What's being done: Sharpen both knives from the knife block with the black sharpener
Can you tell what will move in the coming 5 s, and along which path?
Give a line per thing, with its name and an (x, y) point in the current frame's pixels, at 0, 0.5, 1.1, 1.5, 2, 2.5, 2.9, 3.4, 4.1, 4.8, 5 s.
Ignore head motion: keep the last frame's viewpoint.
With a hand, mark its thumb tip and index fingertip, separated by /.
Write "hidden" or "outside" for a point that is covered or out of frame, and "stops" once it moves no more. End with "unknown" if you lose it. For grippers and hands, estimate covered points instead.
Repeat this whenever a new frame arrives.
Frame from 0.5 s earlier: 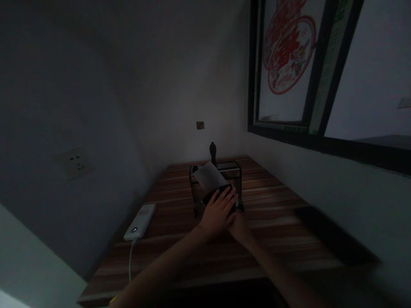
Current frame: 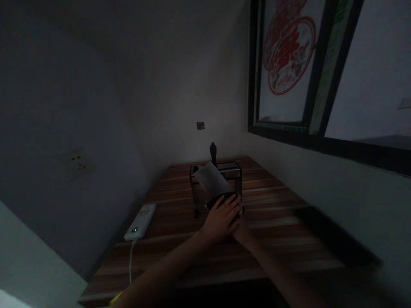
steel cleaver: hidden hidden (222, 194) (222, 194) (220, 188) (223, 183) (219, 191) (218, 188) (216, 188) stops
black sharpener: (223, 200) (219, 194) (203, 174) (201, 172) (199, 169) (181, 180) (182, 189) (182, 192) (185, 197) (185, 199) (181, 196)
left hand: (240, 222)/(244, 206) (235, 216)/(240, 200) (218, 186)/(222, 172) (216, 185)/(219, 169) (197, 179)/(203, 163) (179, 180)/(178, 173) (180, 188)/(178, 180) (179, 191)/(177, 184) (183, 197)/(181, 190) (182, 198)/(181, 192) (178, 197)/(177, 191)

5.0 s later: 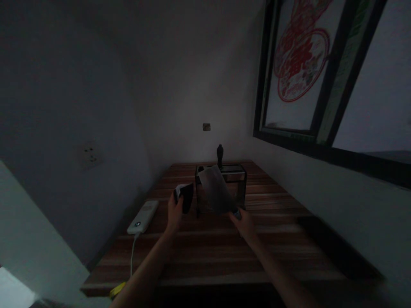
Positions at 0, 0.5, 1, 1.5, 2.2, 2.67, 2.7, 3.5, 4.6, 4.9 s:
steel cleaver: (218, 192) (217, 192) (215, 185) (216, 187) (222, 199) (222, 200) (222, 200) (216, 189) (214, 184) (214, 185)
black sharpener: (185, 195) (204, 173) (220, 197) (222, 199) (210, 172) (211, 174) (211, 174) (223, 203) (220, 198) (220, 199)
left hand: (182, 195)/(181, 189) (203, 184)/(206, 172) (226, 214)/(234, 200) (233, 220)/(239, 205) (219, 184)/(225, 170) (219, 184)/(225, 172) (219, 185)/(226, 173) (233, 222)/(240, 207) (223, 213)/(236, 200) (224, 221)/(237, 202)

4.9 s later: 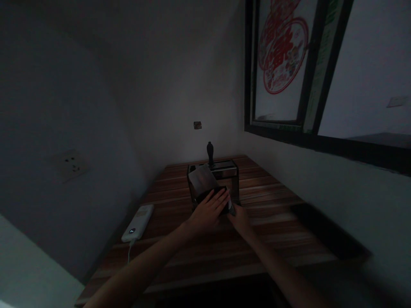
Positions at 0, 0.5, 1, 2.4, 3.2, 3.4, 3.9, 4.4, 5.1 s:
steel cleaver: (208, 183) (220, 200) (215, 195) (210, 185) (208, 182) (203, 174) (215, 193) (217, 195) (209, 184)
black sharpener: (214, 197) (204, 181) (198, 170) (217, 198) (215, 194) (208, 185) (198, 169) (199, 172) (216, 197)
left hand: (219, 217)/(230, 198) (215, 195)/(221, 179) (211, 180)/(214, 164) (229, 217)/(235, 200) (226, 213)/(232, 197) (220, 200)/(225, 184) (211, 178)/(212, 163) (212, 182)/(214, 167) (230, 214)/(233, 198)

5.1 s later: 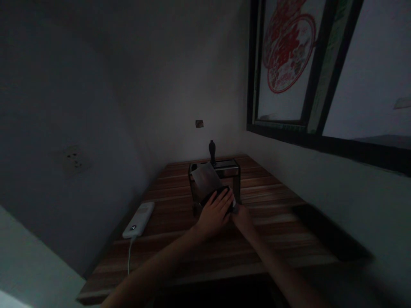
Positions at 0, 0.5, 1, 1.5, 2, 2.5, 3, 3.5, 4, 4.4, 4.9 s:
steel cleaver: (211, 183) (212, 186) (211, 183) (220, 197) (217, 193) (223, 199) (211, 184) (212, 187) (217, 193) (222, 199) (217, 194)
black sharpener: (218, 196) (222, 201) (218, 195) (204, 174) (200, 168) (206, 179) (219, 198) (221, 201) (216, 194) (206, 178) (200, 168)
left hand: (231, 214)/(235, 197) (234, 221)/(239, 204) (230, 213)/(236, 198) (216, 186)/(222, 172) (214, 178)/(218, 164) (219, 190)/(224, 176) (231, 216)/(237, 201) (233, 221)/(240, 206) (228, 211)/(234, 197) (218, 190)/(224, 176) (213, 177)/(218, 164)

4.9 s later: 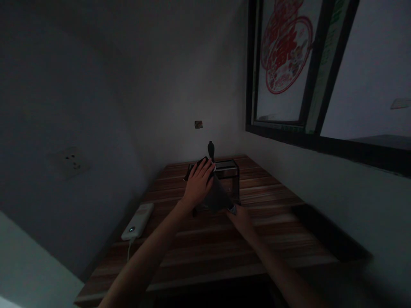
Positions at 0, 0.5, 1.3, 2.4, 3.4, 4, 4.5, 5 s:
steel cleaver: (216, 194) (217, 195) (210, 186) (204, 174) (217, 196) (209, 183) stops
black sharpener: (199, 169) (200, 172) (218, 200) (208, 186) (200, 171) (215, 196) (211, 190) (208, 184)
left hand: (212, 178)/(216, 165) (212, 181)/(217, 167) (229, 220)/(236, 204) (219, 201)/(225, 187) (212, 183)/(217, 169) (228, 213)/(234, 199) unknown

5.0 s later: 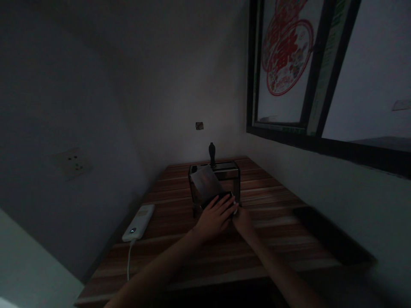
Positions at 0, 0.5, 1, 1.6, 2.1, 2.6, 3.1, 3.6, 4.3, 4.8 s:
steel cleaver: (211, 187) (222, 201) (217, 195) (220, 199) (208, 182) (211, 188) (210, 186) (220, 200) stops
black sharpener: (209, 186) (205, 180) (199, 170) (204, 177) (215, 195) (221, 202) (218, 199) (204, 177) (200, 171) (201, 174)

